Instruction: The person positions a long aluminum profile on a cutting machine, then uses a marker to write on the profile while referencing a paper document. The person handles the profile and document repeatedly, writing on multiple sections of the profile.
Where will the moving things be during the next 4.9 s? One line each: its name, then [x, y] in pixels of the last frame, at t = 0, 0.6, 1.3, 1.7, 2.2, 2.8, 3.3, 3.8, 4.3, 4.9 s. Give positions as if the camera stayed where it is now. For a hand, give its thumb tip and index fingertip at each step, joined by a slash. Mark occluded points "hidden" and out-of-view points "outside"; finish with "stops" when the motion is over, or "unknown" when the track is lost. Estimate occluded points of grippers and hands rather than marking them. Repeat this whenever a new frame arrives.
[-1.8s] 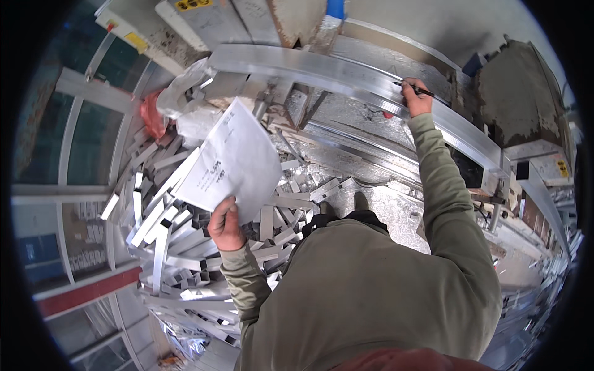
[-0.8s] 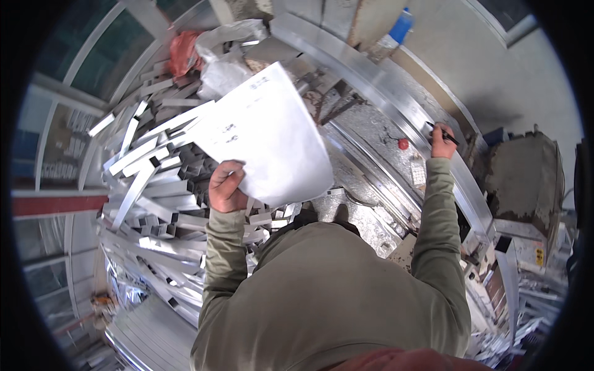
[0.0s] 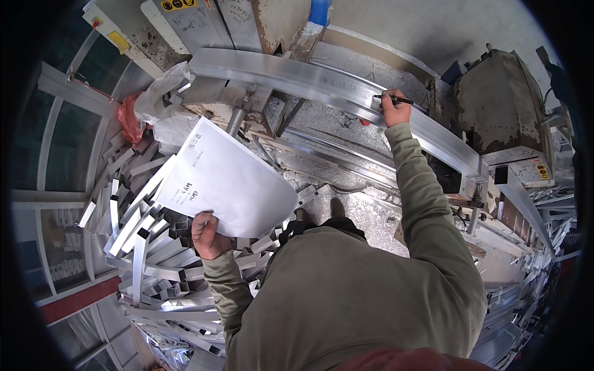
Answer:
white paper document: [226, 179] [226, 180] [229, 182] [227, 186] [231, 185] [234, 184] [235, 182] stops
black marker: [394, 98] [395, 101] [396, 101] [397, 100] [399, 99] [401, 101] [404, 104] [410, 106] [413, 109] [414, 110]
left hand: [212, 221]/[208, 217] [213, 220]/[208, 216] [215, 222]/[211, 217] [215, 226]/[211, 221] [217, 224]/[213, 220] [219, 222]/[216, 218] [220, 221]/[217, 217] [220, 220]/[217, 216] stops
right hand: [382, 93]/[382, 96] [382, 95]/[382, 97] [384, 96]/[384, 98] [386, 95]/[385, 99] [387, 94]/[388, 97] [390, 96]/[390, 99] [392, 97]/[392, 101] [401, 100]/[401, 104] [405, 102]/[404, 106] [405, 104]/[404, 108]

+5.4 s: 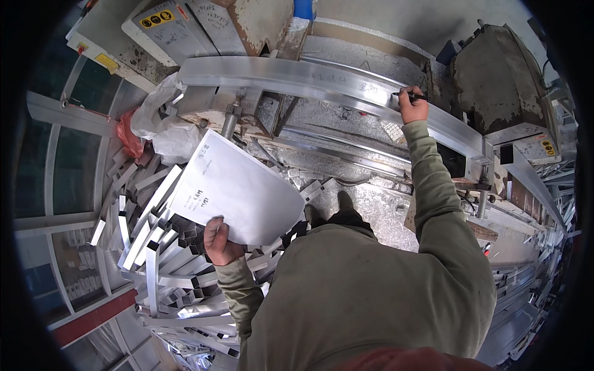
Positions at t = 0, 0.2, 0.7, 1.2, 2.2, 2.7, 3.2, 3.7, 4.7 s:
black marker: [410, 96] [411, 96] [414, 97] [419, 94] [434, 94] [435, 93] [433, 95] [427, 99] [424, 100]
left hand: [224, 228]/[219, 221] [224, 228]/[219, 221] [225, 227]/[220, 220] [229, 222]/[223, 210] stops
right hand: [401, 90]/[401, 94] [402, 91]/[401, 95] [404, 90]/[405, 94] [413, 88]/[413, 90] [429, 87]/[429, 88] [429, 86]/[428, 89] [428, 86]/[426, 90] [420, 91]/[419, 95] [417, 93]/[416, 96]

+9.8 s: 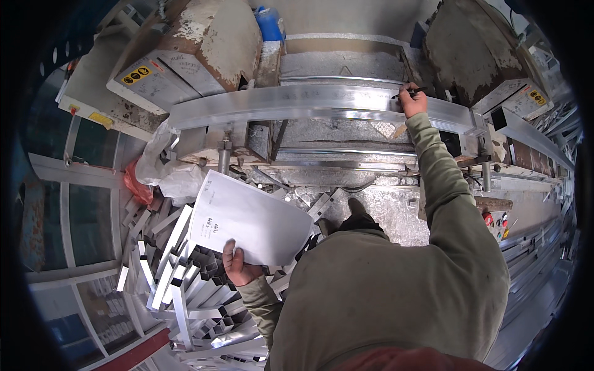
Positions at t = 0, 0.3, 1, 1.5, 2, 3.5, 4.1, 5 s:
black marker: [409, 92] [410, 90] [414, 93] [428, 92] [432, 92] [421, 98] [422, 97] [426, 98]
right hand: [399, 87]/[399, 91] [400, 86]/[400, 90] [406, 87]/[406, 90] [420, 85]/[421, 88] [422, 86]/[422, 88] [410, 93]/[411, 96] [413, 92]/[414, 96] [416, 93]/[417, 97]

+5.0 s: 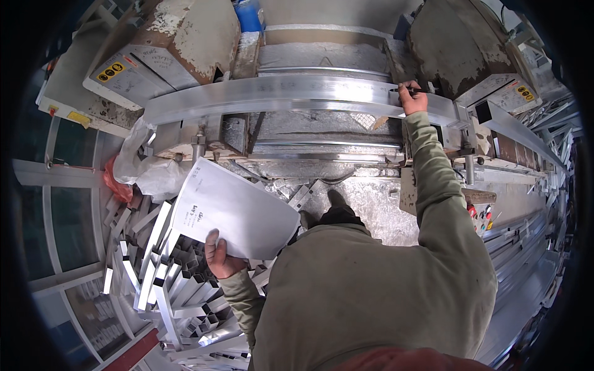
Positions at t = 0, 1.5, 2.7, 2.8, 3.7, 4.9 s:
white paper document: [233, 211] [234, 210] [236, 209] [236, 209] [290, 178] [379, 226]
black marker: [409, 90] [415, 89] [419, 91] [418, 90] [336, 198] [435, 261]
left hand: [222, 244]/[215, 232] [223, 244]/[216, 232] [224, 244]/[217, 232] [224, 244]/[218, 232] [296, 212]/[292, 197] [363, 227]/[372, 217]
right hand: [399, 85]/[400, 89] [405, 84]/[405, 88] [408, 85]/[408, 89] [409, 84]/[408, 88] [334, 206]/[338, 200] [423, 247]/[416, 236]

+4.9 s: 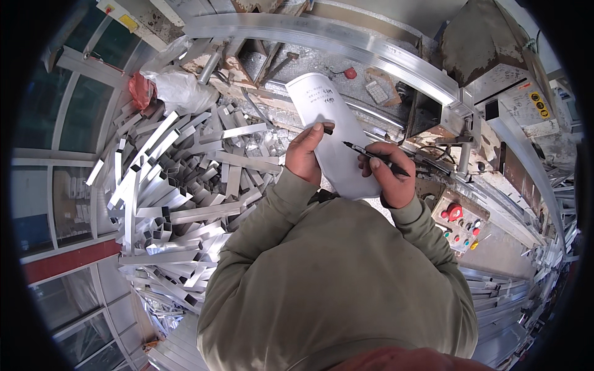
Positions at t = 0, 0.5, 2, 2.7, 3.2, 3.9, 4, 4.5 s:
white paper document: [334, 134] [371, 149] [410, 151] [385, 157] [413, 183] [411, 184] [415, 178] [420, 183]
black marker: [376, 159] [405, 173] [433, 178] [443, 224] stops
left hand: [316, 125]/[330, 125] [365, 146]/[376, 146] [396, 153]/[398, 148] [377, 151]/[378, 141] [389, 189]/[402, 194] [383, 179]/[395, 184] [384, 173]/[398, 174] [327, 46]/[322, 60]
right hand: [373, 162]/[368, 150] [398, 174]/[394, 161] [435, 178]/[428, 170] [437, 226]/[446, 222] [417, 197]/[416, 177] [416, 198]/[417, 184] [417, 195]/[416, 186] [418, 199]/[419, 195]

